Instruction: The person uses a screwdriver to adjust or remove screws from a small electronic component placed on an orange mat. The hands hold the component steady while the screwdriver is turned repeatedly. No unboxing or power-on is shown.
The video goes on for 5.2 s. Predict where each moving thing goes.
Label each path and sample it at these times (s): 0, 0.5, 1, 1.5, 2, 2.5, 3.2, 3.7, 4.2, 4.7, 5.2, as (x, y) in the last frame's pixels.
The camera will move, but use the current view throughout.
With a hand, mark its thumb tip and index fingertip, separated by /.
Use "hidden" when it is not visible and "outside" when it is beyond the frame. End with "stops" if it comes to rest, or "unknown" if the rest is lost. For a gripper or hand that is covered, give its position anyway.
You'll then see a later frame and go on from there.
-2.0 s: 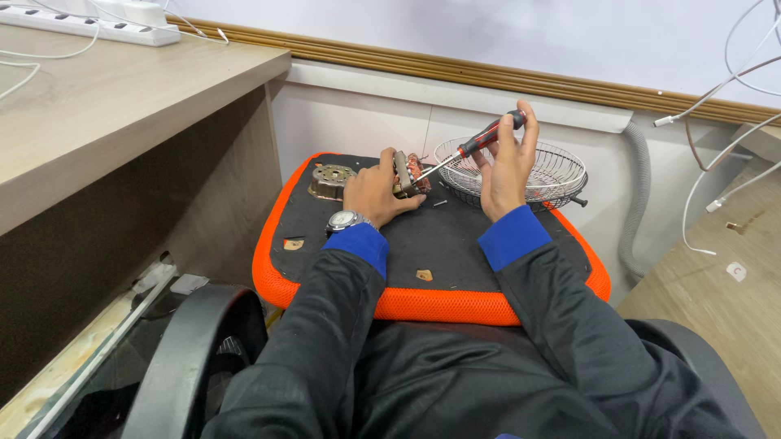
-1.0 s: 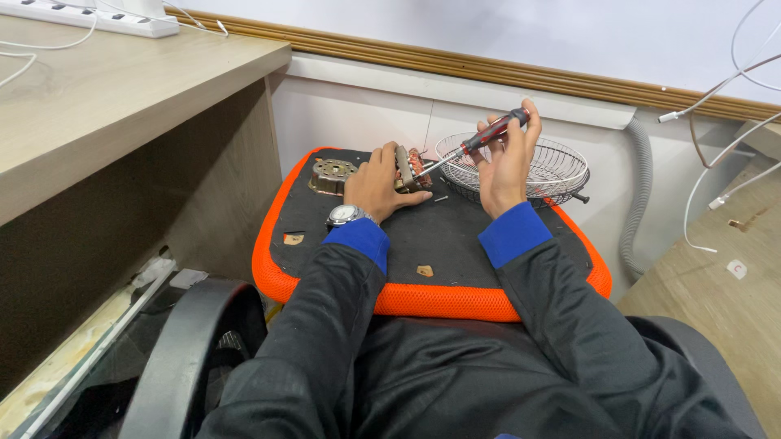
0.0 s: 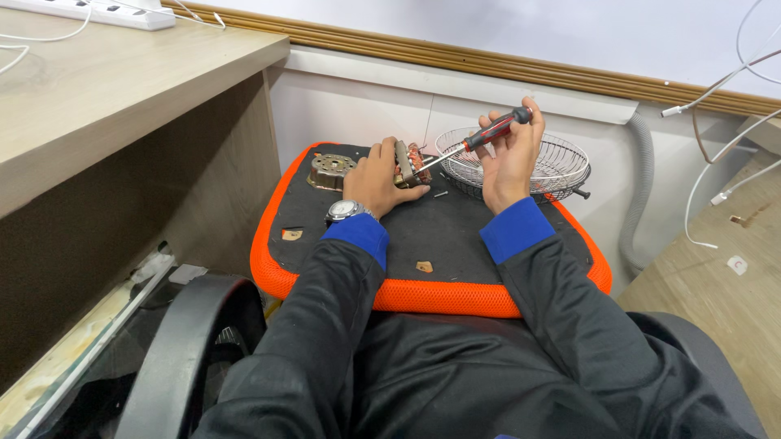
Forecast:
red and black screwdriver: (473, 140) (474, 136) (474, 138) (475, 141) (474, 137) (474, 138) (473, 138) (474, 135) (466, 121) (474, 131) (475, 135)
right hand: (517, 124)/(527, 100) (510, 108)/(528, 85) (515, 119)/(530, 91) (513, 112)/(525, 96) (506, 114)/(528, 91) (516, 117)/(528, 95) (515, 117)/(530, 91) (516, 109)/(528, 88) (484, 95)/(513, 62) (508, 105)/(533, 75) (516, 117)/(533, 90)

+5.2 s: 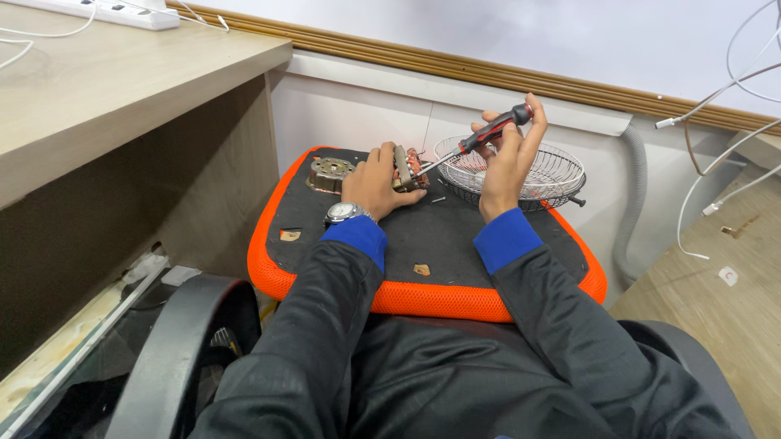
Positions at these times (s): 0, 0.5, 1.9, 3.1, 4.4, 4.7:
left hand: (422, 197)/(391, 151) (423, 195)/(391, 149) (424, 196)/(391, 149) (423, 198)/(392, 150) (419, 200)/(399, 137) (421, 206)/(402, 141)
right hand: (512, 124)/(529, 98) (507, 115)/(524, 95) (503, 116)/(526, 96) (516, 126)/(530, 102) (509, 131)/(516, 110) (497, 123)/(512, 99)

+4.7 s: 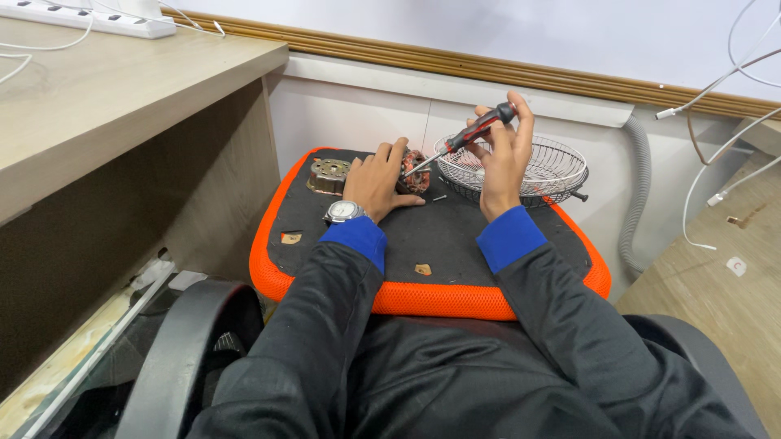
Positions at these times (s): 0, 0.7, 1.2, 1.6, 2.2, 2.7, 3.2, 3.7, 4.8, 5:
right hand: (495, 119)/(510, 93) (473, 117)/(513, 78) (482, 122)/(513, 81) (492, 120)/(511, 81) (483, 116)/(513, 82) (493, 119)/(518, 86) (489, 116)/(515, 83) (481, 116)/(512, 83) (484, 116)/(516, 82) (492, 116)/(520, 83)

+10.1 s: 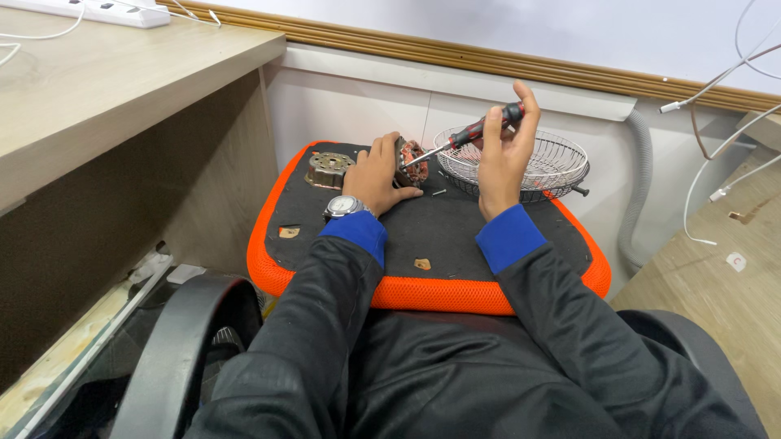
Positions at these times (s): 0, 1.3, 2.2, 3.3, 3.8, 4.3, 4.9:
right hand: (495, 111)/(518, 83) (499, 118)/(522, 84) (492, 115)/(537, 85) (494, 111)/(526, 81) (497, 113)/(523, 80) (499, 112)/(521, 84) (501, 117)/(518, 97)

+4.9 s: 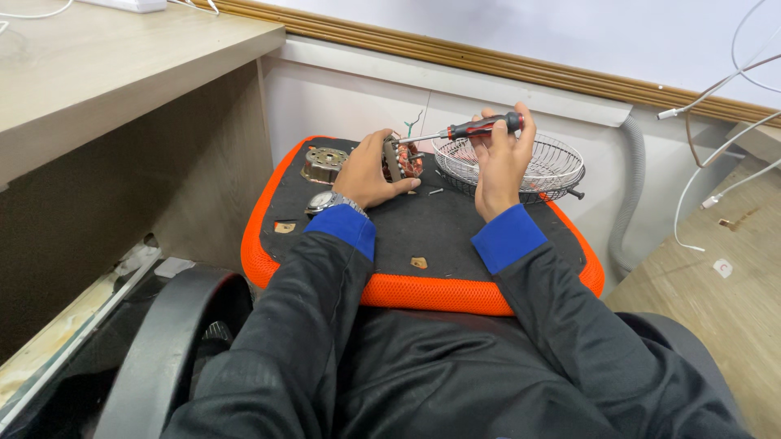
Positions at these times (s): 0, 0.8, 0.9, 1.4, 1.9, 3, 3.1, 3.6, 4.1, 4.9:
right hand: (502, 118)/(520, 99) (502, 118)/(515, 102) (503, 120)/(514, 105) (502, 114)/(512, 101) (496, 116)/(516, 99) (506, 116)/(499, 108) (508, 118)/(498, 116) (503, 117)/(503, 109) (503, 116)/(525, 93) (495, 116)/(517, 94)

